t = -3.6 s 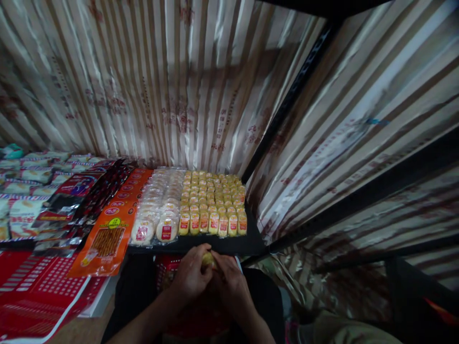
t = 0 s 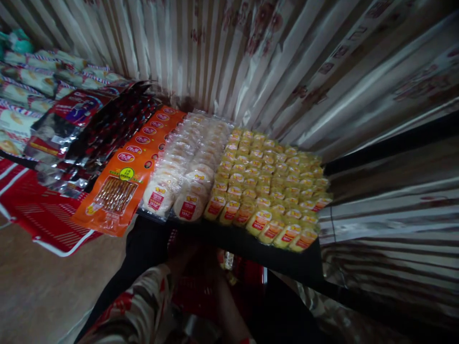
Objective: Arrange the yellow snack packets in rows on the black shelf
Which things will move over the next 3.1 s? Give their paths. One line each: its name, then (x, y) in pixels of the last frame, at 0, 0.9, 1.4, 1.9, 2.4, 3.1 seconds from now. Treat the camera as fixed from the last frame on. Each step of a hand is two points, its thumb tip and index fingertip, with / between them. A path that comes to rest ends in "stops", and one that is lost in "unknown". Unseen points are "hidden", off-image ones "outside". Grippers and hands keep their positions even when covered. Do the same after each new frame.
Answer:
yellow snack packet: hidden hidden (224, 273) (291, 286) (393, 256) (340, 220)

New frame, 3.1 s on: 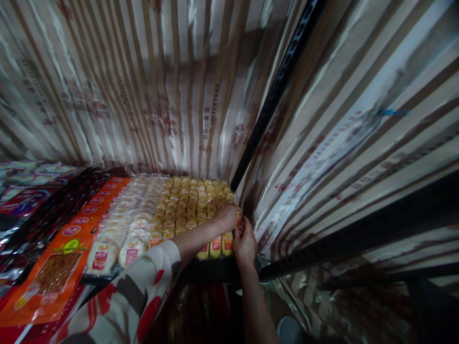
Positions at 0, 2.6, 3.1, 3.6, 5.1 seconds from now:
yellow snack packet: hidden hidden hidden (170, 306) (248, 222)

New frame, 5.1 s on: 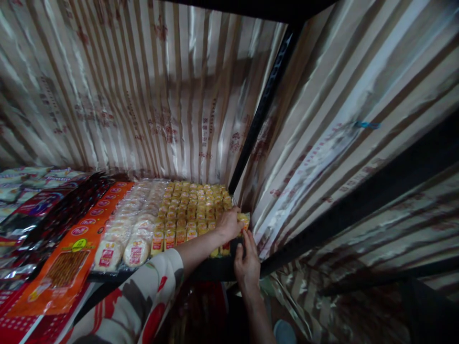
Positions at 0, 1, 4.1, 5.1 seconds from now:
yellow snack packet: (243, 222) (233, 225) (229, 226) (229, 226)
yellow snack packet: hidden hidden (170, 304) (230, 262)
left hand: (243, 223)/(241, 212) (230, 222)/(231, 218) (166, 309)/(169, 294) (227, 263)/(228, 249)
right hand: (241, 245)/(244, 230) (238, 230)/(240, 222) (167, 316)/(171, 307) (227, 281)/(237, 261)

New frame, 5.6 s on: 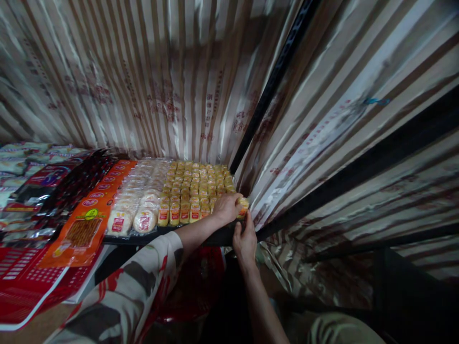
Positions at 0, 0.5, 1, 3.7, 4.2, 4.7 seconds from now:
yellow snack packet: (242, 207) (238, 207) (235, 205) (233, 209) stops
yellow snack packet: hidden hidden hidden hidden (180, 276) (177, 288)
left hand: (240, 206)/(243, 198) (235, 204)/(237, 203) (232, 204)/(235, 202) (177, 277)/(182, 267) (178, 291)/(178, 273) (169, 297)/(171, 281)

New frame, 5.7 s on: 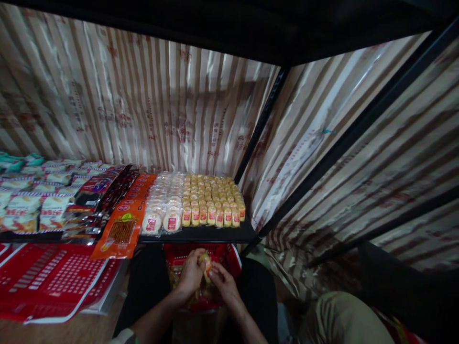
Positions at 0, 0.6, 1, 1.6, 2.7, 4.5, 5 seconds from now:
yellow snack packet: (206, 266) (216, 241) (210, 234) (212, 219) (205, 221) stops
left hand: (203, 261)/(206, 252) (213, 239)/(214, 229) (205, 232)/(207, 222) (207, 224)/(207, 215) (200, 223)/(202, 212) unknown

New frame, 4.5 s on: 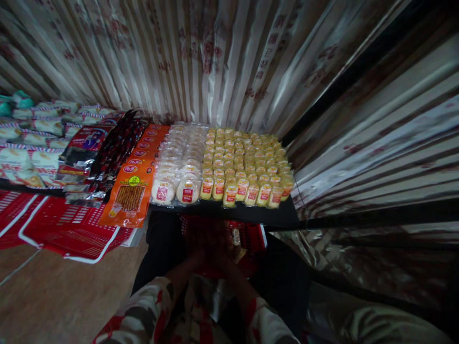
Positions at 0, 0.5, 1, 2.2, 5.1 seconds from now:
yellow snack packet: hidden hidden (215, 242) (232, 242) (269, 190)

